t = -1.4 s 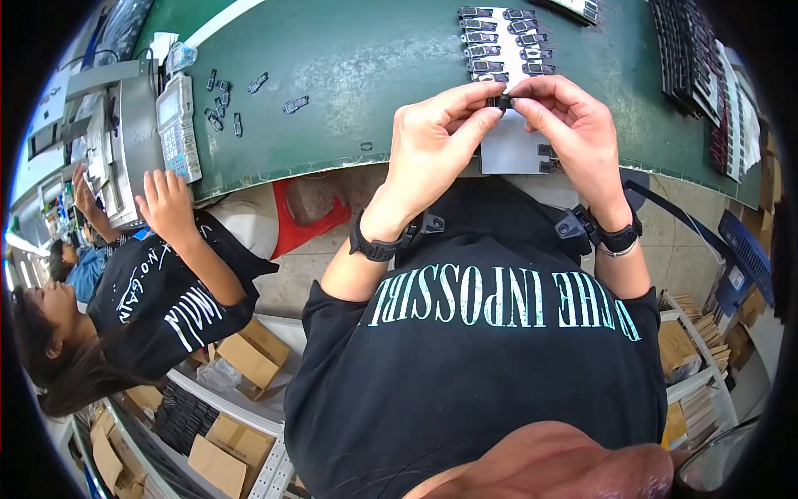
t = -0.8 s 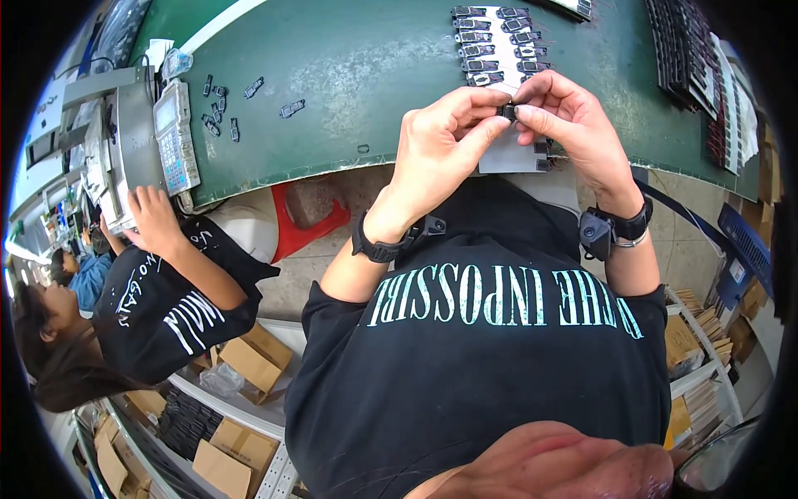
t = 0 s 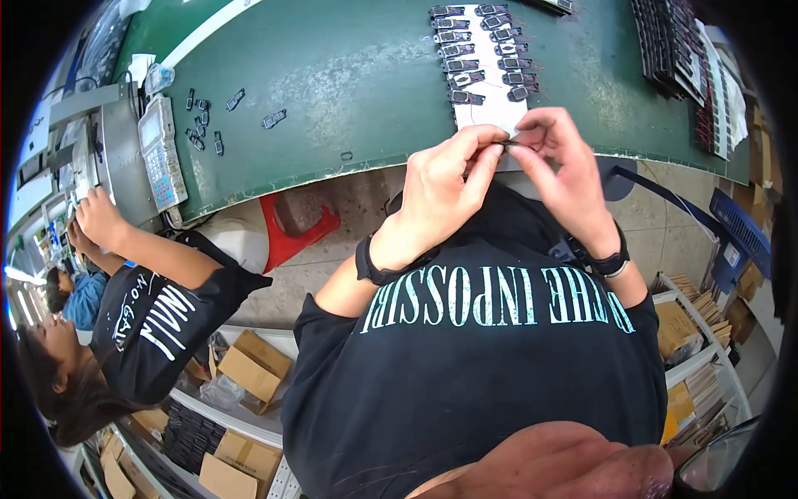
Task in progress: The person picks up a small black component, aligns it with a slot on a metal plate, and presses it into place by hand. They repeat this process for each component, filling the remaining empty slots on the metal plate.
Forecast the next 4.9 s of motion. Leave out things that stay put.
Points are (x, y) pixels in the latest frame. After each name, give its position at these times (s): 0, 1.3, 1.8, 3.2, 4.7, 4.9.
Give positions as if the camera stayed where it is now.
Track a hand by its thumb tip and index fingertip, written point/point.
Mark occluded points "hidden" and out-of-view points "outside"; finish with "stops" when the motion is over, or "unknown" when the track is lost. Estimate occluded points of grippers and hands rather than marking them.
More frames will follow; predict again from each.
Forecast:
black plastic housing: (505, 143) hidden (520, 109) stops
black plastic housing: (273, 119) (273, 119) (262, 116) (457, 95) (475, 97) (478, 101)
left hand: (492, 152)/(492, 130) (493, 147)/(493, 110) (250, 134)/(240, 119) (451, 105)/(446, 88) (459, 101)/(460, 89) (460, 102)/(461, 93)
right hand: (519, 147)/(520, 127) (532, 133)/(521, 115) (529, 142)/(523, 127) (472, 94)/(461, 82) (492, 102)/(482, 88) (491, 105)/(482, 90)

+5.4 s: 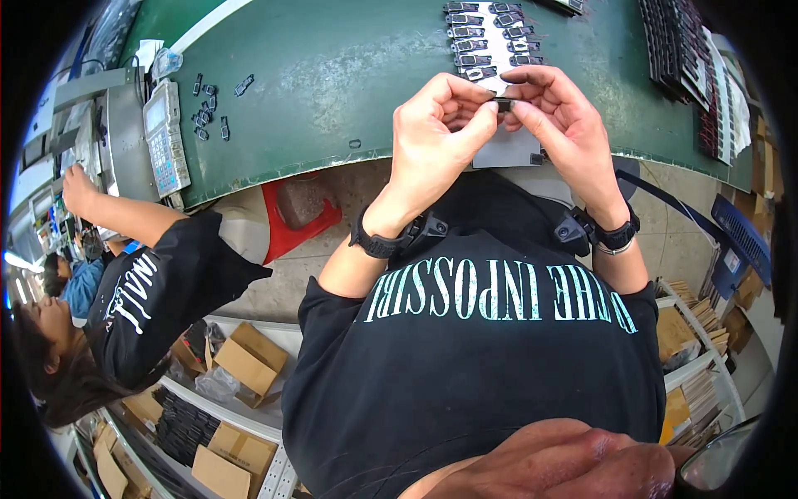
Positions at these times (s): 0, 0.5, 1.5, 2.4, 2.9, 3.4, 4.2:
black plastic housing: (503, 105) (526, 137) hidden (536, 117) stops
pile of black plastic housings: (204, 110) (204, 110) (204, 110) (212, 101) (316, 58) (334, 46) (320, 61)
small black speaker with wires: (536, 158) (536, 158) (536, 158) (546, 156) (544, 153) (570, 145) (584, 120)
left hand: (492, 105)/(487, 98) (499, 127)/(492, 109) (507, 129)/(538, 117) (229, 88)/(194, 81) (358, 69)/(316, 33) (353, 42)/(347, 24) (409, 73)/(394, 67)
right hand: (513, 110)/(509, 87) (542, 151)/(544, 138) (552, 146)/(552, 132) (553, 166)/(548, 149) (550, 158)/(550, 145) (572, 157)/(571, 142) (592, 130)/(585, 112)

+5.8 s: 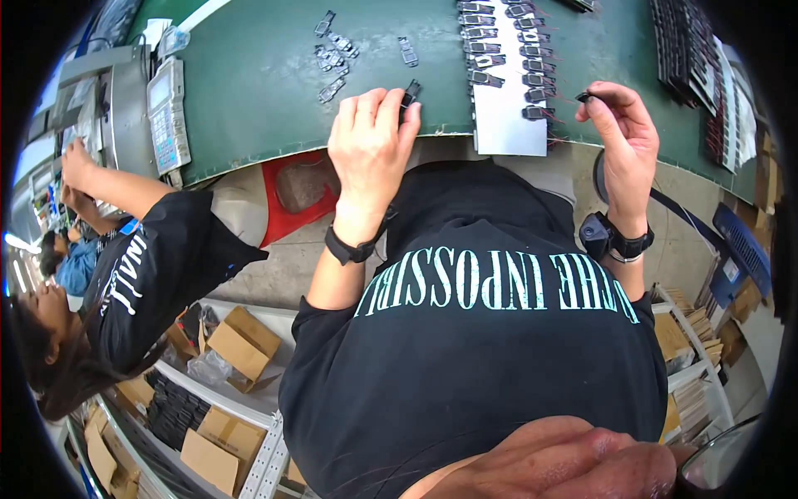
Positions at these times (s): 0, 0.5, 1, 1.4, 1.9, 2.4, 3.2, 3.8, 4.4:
black plastic housing: (410, 95) (495, 82) (492, 68) (483, 53) (511, 59) (510, 16) stops
black plastic housing: (408, 51) (408, 51) (408, 51) (408, 51) (408, 51) (408, 51) (409, 17) (477, 15) (493, 28)
small black speaker with wires: (583, 97) (503, 78) (492, 63) (481, 45) (512, 54) (540, 64) stops
small black speaker with wires: hidden hidden hidden hidden hidden hidden outside (563, 16) (498, 8)
left hand: (415, 106)/(402, 93) (493, 103)/(493, 75) (488, 90)/(495, 60) (484, 77)/(491, 55) (464, 48)/(461, 28) (443, 51)/(448, 36) (407, 21)/(386, 19) (462, 24)/outside (484, 37)/(481, 14)
right hand: (596, 109)/(591, 93) (517, 92)/(512, 74) (517, 78)/(507, 63) (499, 65)/(490, 36) (531, 85)/(528, 71) (583, 37)/(579, 20) outside (577, 27)/(556, 12) (520, 29)/(510, 17)

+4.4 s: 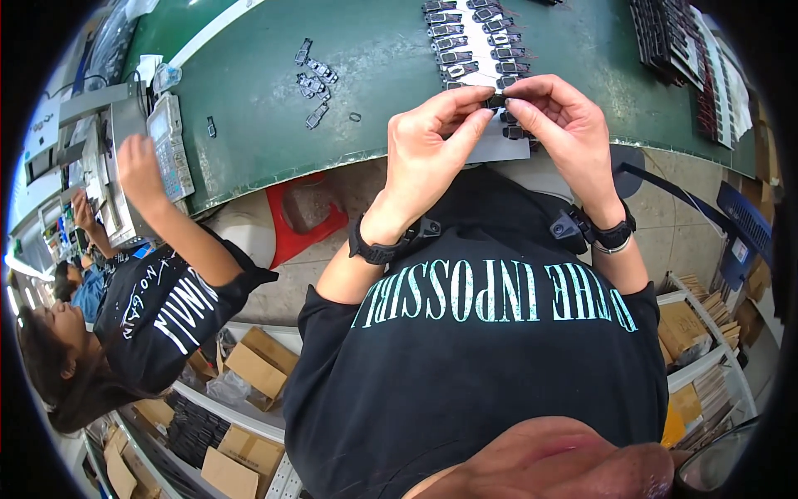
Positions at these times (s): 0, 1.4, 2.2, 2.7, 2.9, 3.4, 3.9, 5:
black plastic housing: (493, 101) (504, 115) (525, 126) stops
black plastic housing: (317, 115) (317, 115) (314, 102) (312, 95) (311, 97) (479, 77) (503, 113) (472, 83)
small black speaker with wires: (501, 100) (504, 113) (523, 122) stops
small black speaker with wires: hidden hidden hidden outside outside (496, 77) (505, 113) (474, 84)
left hand: (485, 114)/(482, 89) (422, 74)/(425, 54) (310, 70)/(308, 61) (307, 103)/(300, 96) (317, 102)/(306, 94) (470, 92)/(467, 66) (496, 123)/(495, 96) (456, 81)/(447, 77)
right hand: (517, 107)/(509, 94) (521, 124)/(516, 111) outside outside outside (514, 92)/(506, 75) (521, 116)/(514, 101) (576, 61)/(562, 43)

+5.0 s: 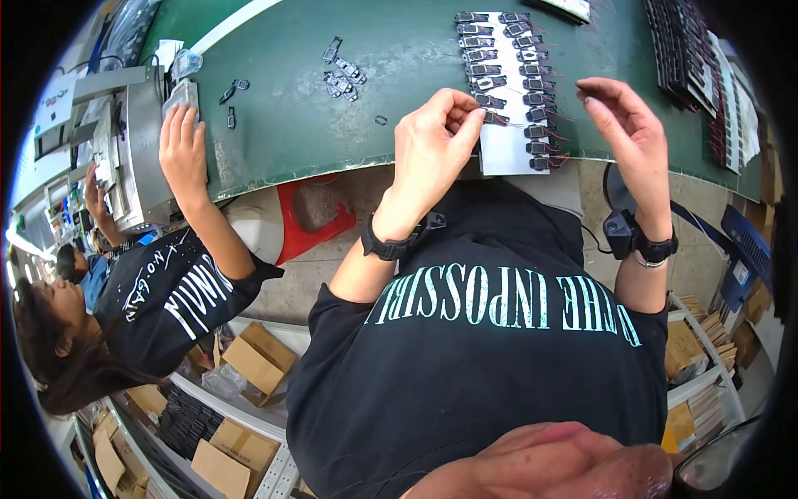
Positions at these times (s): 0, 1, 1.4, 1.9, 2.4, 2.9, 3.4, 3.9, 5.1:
black plastic housing: hidden hidden (374, 105) (377, 99) (522, 158) (525, 167) (514, 139) (509, 140) (493, 157)
pile of black plastic housings: (343, 79) (367, 89) (383, 84) stops
small black speaker with wires: hidden hidden outside (592, 36) (525, 152) (524, 159) (515, 136) (511, 138) (495, 157)
left hand: (479, 114)/(471, 109) (366, 111)/(367, 90) (376, 114)/(363, 108) (377, 116)/(365, 103) (521, 174)/(522, 145) unknown
right hand: (592, 104)/(580, 84) outside outside (595, 46)/(585, 29) (548, 170)/(543, 157) (542, 176)/(534, 147) (526, 148)/(516, 123) (521, 148)/(511, 129) (504, 158)/(490, 112)

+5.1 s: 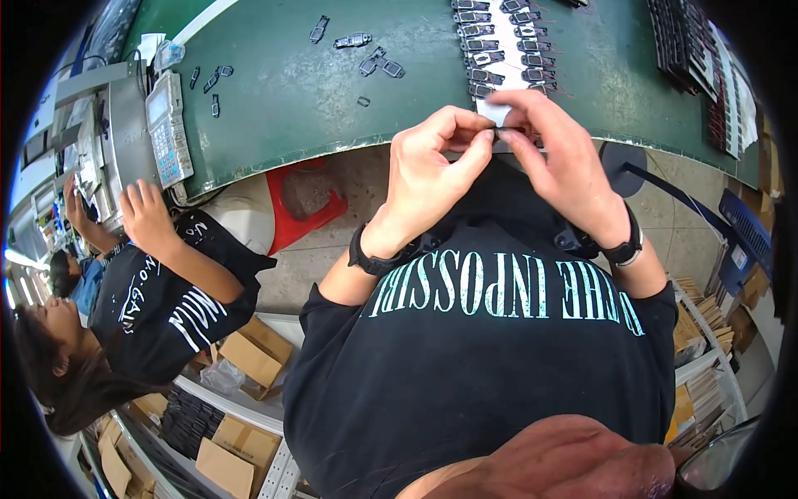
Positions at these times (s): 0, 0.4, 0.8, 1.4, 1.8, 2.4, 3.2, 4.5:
black plastic housing: (496, 132) (497, 110) (502, 137) (502, 137) (502, 137) (502, 137) hidden hidden
black plastic housing: (391, 67) (391, 67) (391, 67) (406, 72) (417, 77) (452, 104) (514, 126) (515, 153)
small black speaker with wires: (497, 132) (501, 111) (505, 137) (505, 137) (505, 137) (505, 137) hidden hidden
small black speaker with wires: hidden hidden hidden hidden (623, 20) (618, 39) (527, 148) (527, 174)
left hand: (485, 133)/(483, 123) (483, 109)/(471, 106) (453, 105)/(446, 103) (419, 94)/(430, 80) (437, 104)/(440, 80) (446, 127)/(448, 114) (510, 154)/(517, 135) (512, 173)/(511, 165)
right hand: (512, 133)/(497, 85) (610, 52)/(603, 26) outside (616, 9)/outside (625, 28)/(626, 15) (620, 48)/(620, 36) (542, 157)/(535, 141) (543, 177)/(547, 161)

